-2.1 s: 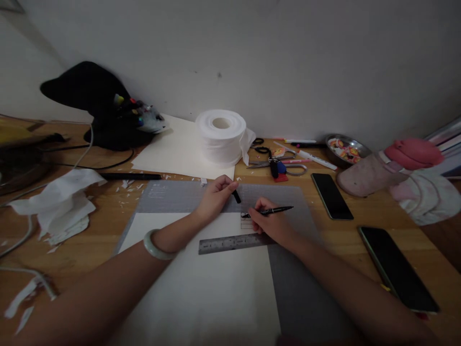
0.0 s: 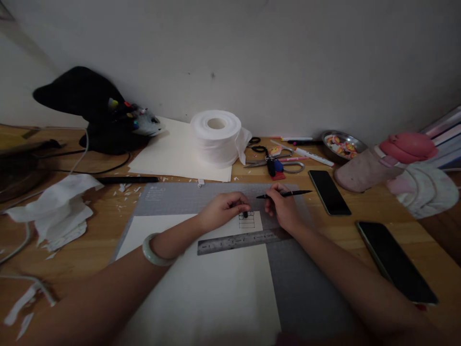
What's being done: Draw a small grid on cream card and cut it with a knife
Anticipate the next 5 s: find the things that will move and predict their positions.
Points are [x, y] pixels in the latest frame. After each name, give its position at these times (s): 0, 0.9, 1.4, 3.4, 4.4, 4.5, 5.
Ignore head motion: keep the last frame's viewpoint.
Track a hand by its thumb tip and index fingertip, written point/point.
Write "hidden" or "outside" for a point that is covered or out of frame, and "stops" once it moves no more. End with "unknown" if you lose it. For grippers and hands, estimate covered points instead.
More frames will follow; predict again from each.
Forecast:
black pen: [285, 194] [284, 194] [283, 195] [269, 245] [257, 251] stops
right hand: [265, 190]/[272, 196] [264, 191]/[271, 196] [264, 191]/[270, 197] [252, 229]/[257, 240] [246, 229]/[248, 235] stops

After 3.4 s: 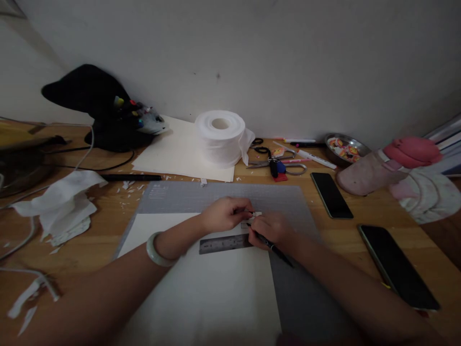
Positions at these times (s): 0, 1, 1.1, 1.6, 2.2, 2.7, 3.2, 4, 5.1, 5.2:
black pen: [271, 246] [259, 252] [259, 251] [259, 250] [262, 247] [285, 218] [276, 205] [278, 198] [240, 185] [239, 185]
right hand: [254, 229]/[259, 241] [248, 229]/[250, 236] [248, 229]/[250, 236] [250, 229]/[250, 236] [252, 230]/[253, 239] [263, 209]/[270, 216] [257, 207]/[263, 211] [258, 202]/[264, 202] [230, 196]/[244, 201] [232, 198]/[243, 202]

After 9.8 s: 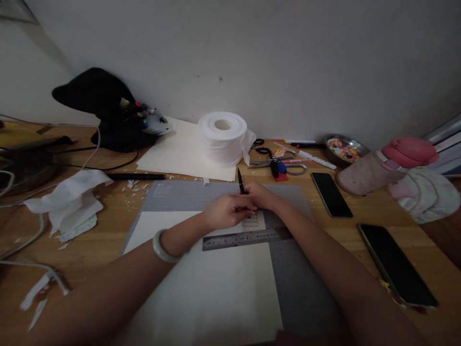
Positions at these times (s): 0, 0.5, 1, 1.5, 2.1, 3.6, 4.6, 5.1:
black pen: [241, 185] [242, 182] [248, 177] [248, 178] [248, 179] [248, 179] [300, 176] [268, 243]
right hand: [236, 199]/[244, 203] [235, 195]/[246, 199] [236, 185]/[245, 192] [236, 185]/[242, 192] [236, 185]/[242, 193] [236, 185]/[242, 191] [280, 170]/[272, 181] [260, 236]/[258, 239]

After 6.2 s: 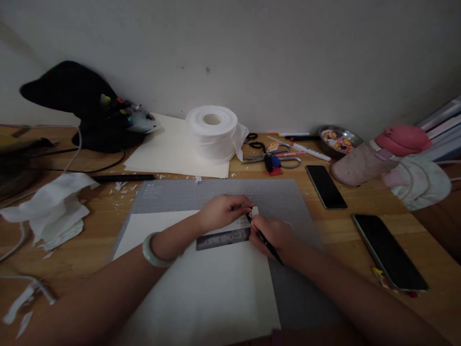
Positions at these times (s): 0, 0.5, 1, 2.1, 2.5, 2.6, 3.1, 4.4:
black pen: [264, 239] [266, 240] [274, 231] [273, 230] [282, 210] [284, 206] [275, 197] [266, 181]
right hand: [258, 234]/[255, 235] [259, 235]/[257, 235] [261, 226]/[265, 230] [259, 226]/[266, 228] [267, 213]/[274, 210] [269, 210]/[273, 206] [267, 203]/[266, 201] [260, 183]/[264, 188]

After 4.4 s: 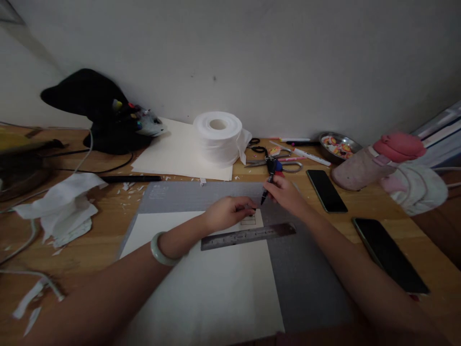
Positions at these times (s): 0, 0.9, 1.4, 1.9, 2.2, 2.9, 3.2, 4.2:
black pen: [269, 184] [243, 181] [244, 181] [246, 179] [242, 181] [241, 182] [241, 181] [249, 178]
right hand: [263, 186]/[267, 191] [242, 193]/[248, 196] [242, 192]/[249, 194] [244, 189]/[249, 192] [241, 192]/[246, 197] [241, 193]/[247, 197] [241, 193]/[248, 197] [245, 182]/[246, 188]

